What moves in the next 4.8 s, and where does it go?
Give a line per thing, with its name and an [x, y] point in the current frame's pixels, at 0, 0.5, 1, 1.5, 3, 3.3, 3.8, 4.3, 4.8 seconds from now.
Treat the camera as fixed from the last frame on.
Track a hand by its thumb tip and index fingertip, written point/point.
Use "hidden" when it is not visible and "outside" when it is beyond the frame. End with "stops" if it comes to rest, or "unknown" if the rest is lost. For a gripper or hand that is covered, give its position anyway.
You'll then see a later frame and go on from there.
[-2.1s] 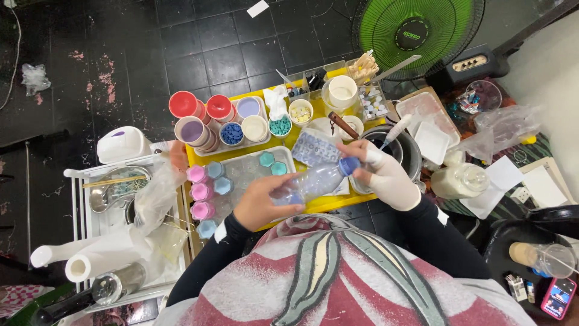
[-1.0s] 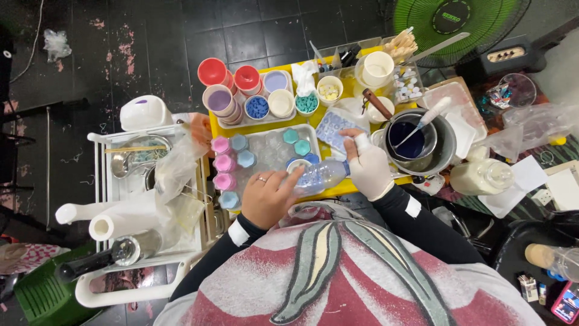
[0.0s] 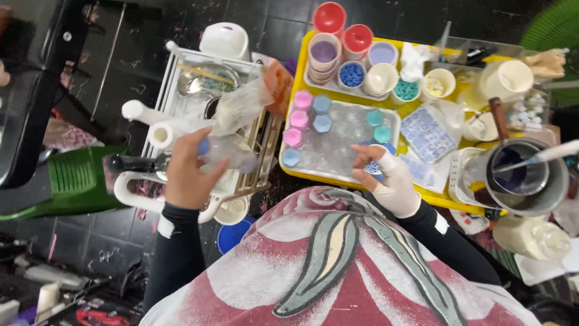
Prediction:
clear plastic bottle with blue cap: [227, 154] [203, 160] [224, 159] [261, 158] stops
small pale blue silicone mold: [417, 168] [417, 168] [417, 168] [417, 168] [396, 155] [426, 161] [455, 165] [453, 172] [463, 170]
left hand: [229, 162]/[210, 130] [217, 171]/[202, 158] [235, 166]/[218, 145] [370, 167]/[372, 159] [390, 157]/[389, 150] [430, 168]/[420, 161] [458, 168]/[460, 164] [462, 171]/[466, 164] [474, 170]/[479, 151]
right hand: [354, 175]/[354, 148] [344, 170]/[340, 160] [377, 175]/[375, 168] [398, 177]/[400, 180] [481, 194]/[479, 194] [489, 178]/[496, 160] [497, 172]/[506, 156] [497, 179]/[498, 165] [507, 177]/[500, 161]

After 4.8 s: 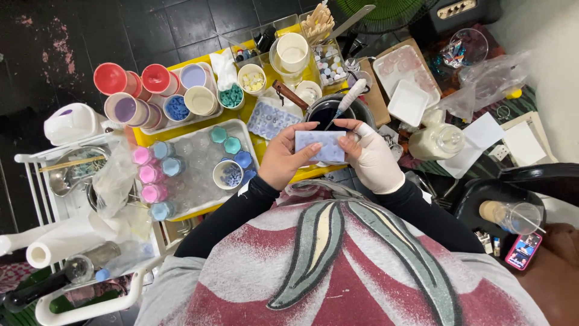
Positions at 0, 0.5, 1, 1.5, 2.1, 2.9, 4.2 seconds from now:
left hand: [317, 148]/[317, 126] [318, 147]/[318, 122] [313, 141]/[317, 122] [314, 141]/[313, 122] [301, 134]/[309, 136] [308, 133]/[311, 140] [308, 140]/[312, 138]
right hand: [344, 138]/[337, 125] [347, 135]/[339, 122] [341, 144]/[338, 122] [332, 149]/[326, 127] [331, 144]/[327, 124] [330, 131]/[324, 136] [330, 129]/[320, 126]

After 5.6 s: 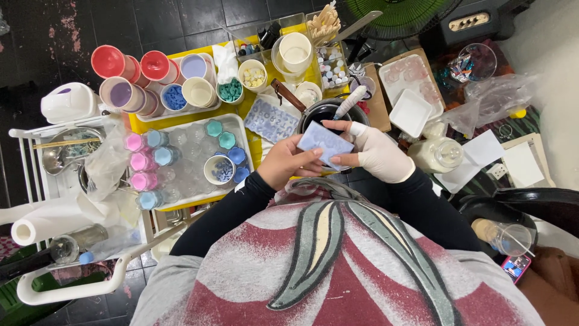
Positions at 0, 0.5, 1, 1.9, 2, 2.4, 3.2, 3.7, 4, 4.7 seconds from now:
small pale blue silicone mold: [325, 146] [319, 145] [317, 146] [314, 141] [314, 143] [314, 143] [313, 140] [310, 129] [310, 124] [311, 121]
left hand: [318, 151]/[320, 143] [316, 149]/[321, 142] [315, 149]/[321, 144] [323, 159]/[308, 131] [322, 160]/[307, 131] [321, 160]/[306, 131] [307, 149]/[307, 131] [305, 136]/[305, 122] [305, 132]/[306, 120] [308, 130]/[303, 114]
right hand: [335, 159]/[325, 122] [331, 148]/[330, 118] [332, 148]/[327, 121] [334, 144]/[336, 128] [333, 144]/[335, 128] [333, 145]/[334, 128] [328, 157]/[330, 132] [326, 147]/[316, 137] [324, 142]/[316, 133] [325, 139]/[324, 132]

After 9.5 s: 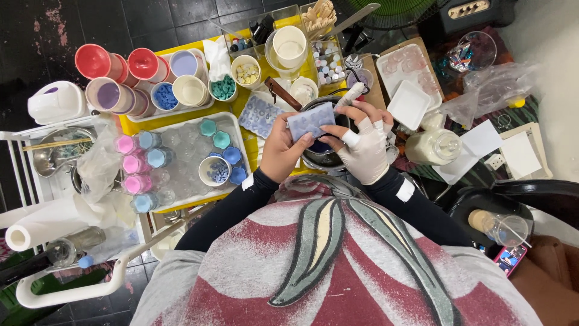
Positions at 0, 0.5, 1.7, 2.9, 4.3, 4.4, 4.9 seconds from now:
small pale blue silicone mold: [311, 121] [310, 124] [304, 117] [297, 120] stops
left hand: [309, 136]/[302, 116] [306, 137]/[300, 118] [299, 128]/[292, 110] [293, 133]/[285, 113] stops
right hand: [323, 141]/[327, 130] [322, 138]/[323, 130] [327, 152]/[333, 148] [323, 141]/[335, 141] [334, 140]/[335, 131] [334, 148]/[332, 129] [346, 171]/[345, 133]

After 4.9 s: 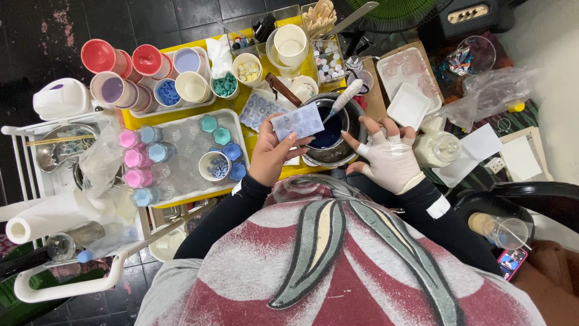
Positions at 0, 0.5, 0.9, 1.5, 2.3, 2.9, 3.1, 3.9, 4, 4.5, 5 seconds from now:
small pale blue silicone mold: [298, 123] [298, 125] [295, 125] [298, 127] [307, 137] [304, 139] [303, 140] [304, 144] [305, 141] [302, 138] [297, 135]
left hand: [292, 135]/[286, 116] [292, 136]/[286, 118] [290, 137]/[284, 118] [292, 138]/[286, 119] [307, 144]/[304, 124] [310, 148]/[303, 132] [309, 150]/[302, 135] [312, 154]/[303, 139] [312, 151]/[303, 137] [309, 146]/[300, 132] [303, 143]/[294, 131]
right hand: [346, 172]/[345, 134] [348, 155]/[345, 130] [352, 160]/[351, 138] [351, 131]/[355, 127] [330, 148]/[336, 122] [324, 146]/[328, 122] [323, 149]/[325, 125] [323, 146]/[323, 129] [324, 142]/[323, 126] [327, 135]/[323, 123] [326, 140]/[327, 134]

